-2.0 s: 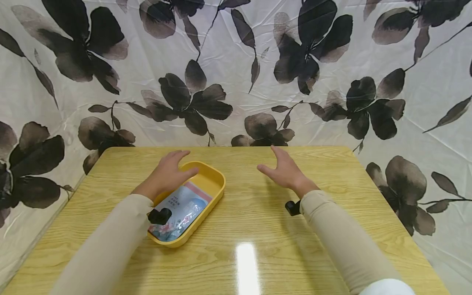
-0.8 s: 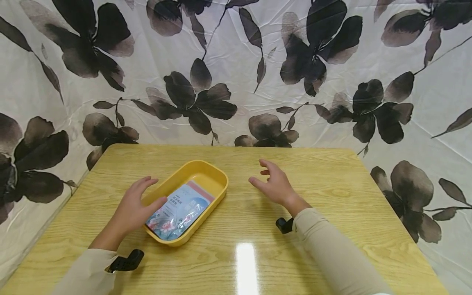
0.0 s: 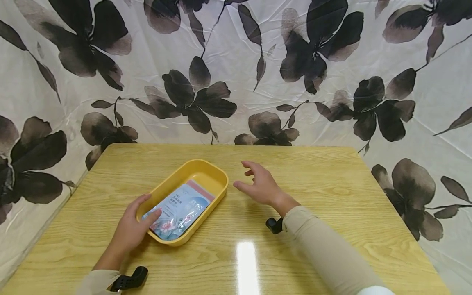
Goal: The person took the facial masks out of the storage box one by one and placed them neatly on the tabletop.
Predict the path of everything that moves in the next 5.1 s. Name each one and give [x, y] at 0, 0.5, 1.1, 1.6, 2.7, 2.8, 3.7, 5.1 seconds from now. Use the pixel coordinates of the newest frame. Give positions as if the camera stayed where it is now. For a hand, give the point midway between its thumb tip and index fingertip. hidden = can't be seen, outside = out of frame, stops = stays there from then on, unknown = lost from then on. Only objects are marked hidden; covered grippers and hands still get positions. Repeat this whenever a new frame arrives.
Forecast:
blue mask packet with pink flowers: [178, 211] [178, 211] [178, 211] [176, 210] [174, 208] [173, 208] [193, 186] [248, 154]
right hand: [231, 172] [206, 180] [184, 195] [181, 198] [173, 202] [173, 203] [194, 178] [251, 151]

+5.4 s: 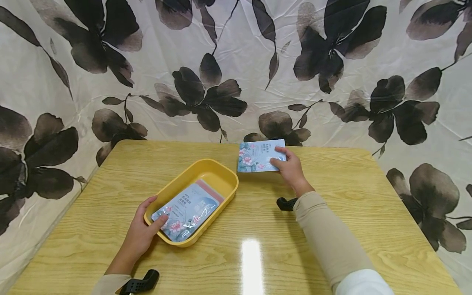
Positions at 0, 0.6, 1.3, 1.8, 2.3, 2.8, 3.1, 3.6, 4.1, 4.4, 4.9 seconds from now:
blue mask packet with pink flowers: [263, 156] [265, 162] [263, 165] [262, 166] stops
right hand: [265, 153] [267, 158] [265, 162] [264, 163] [266, 162] [268, 161] [270, 160] [245, 151] [210, 168] [197, 180] [191, 191]

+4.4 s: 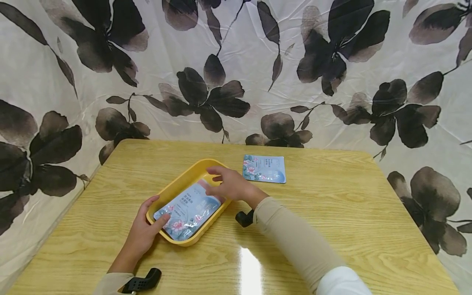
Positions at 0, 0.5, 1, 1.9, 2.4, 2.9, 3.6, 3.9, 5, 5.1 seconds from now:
blue mask packet with pink flowers: [187, 211] [187, 211] [187, 210] [189, 209] [185, 208] [184, 205] [213, 177] [233, 168] [302, 164] [306, 165]
right hand: [200, 180] [194, 191] [194, 193] [192, 192] [184, 205] [188, 199] [218, 174] [238, 166] [304, 164] [307, 165]

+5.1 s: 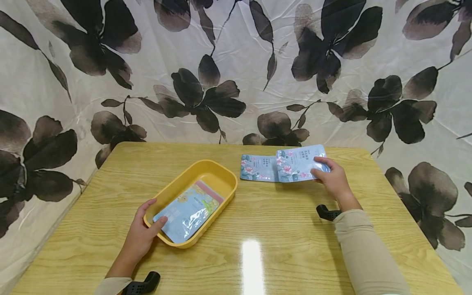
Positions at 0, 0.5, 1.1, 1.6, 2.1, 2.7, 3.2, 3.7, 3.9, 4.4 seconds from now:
blue mask packet with pink flowers: [302, 164] [313, 167] [307, 167] [304, 168] stops
right hand: [304, 164] [313, 167] [308, 166] [304, 167] [311, 164] [302, 155] [244, 163] [194, 188] [192, 193] [194, 195]

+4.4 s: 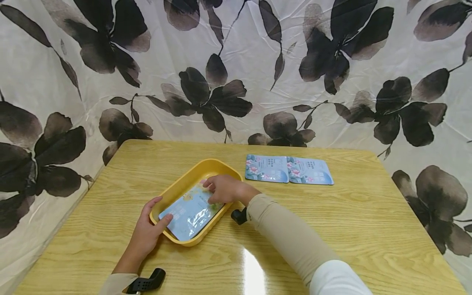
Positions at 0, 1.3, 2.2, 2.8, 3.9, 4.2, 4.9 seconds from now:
light blue mask packet with yellow flowers: [191, 211] [188, 208] [193, 201] [235, 179] [272, 190] [268, 190] [268, 192]
right hand: [200, 193] [186, 199] [197, 190] [240, 173] [273, 187] stops

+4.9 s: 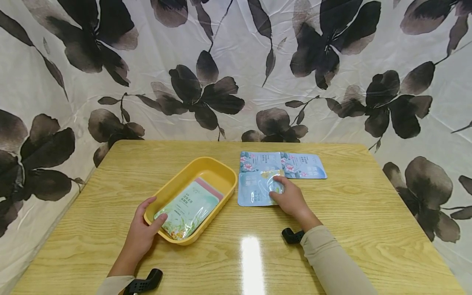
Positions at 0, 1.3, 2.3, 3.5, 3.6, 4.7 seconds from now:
right hand: [264, 184] [246, 174] [193, 194] [191, 191] [190, 192] [179, 205]

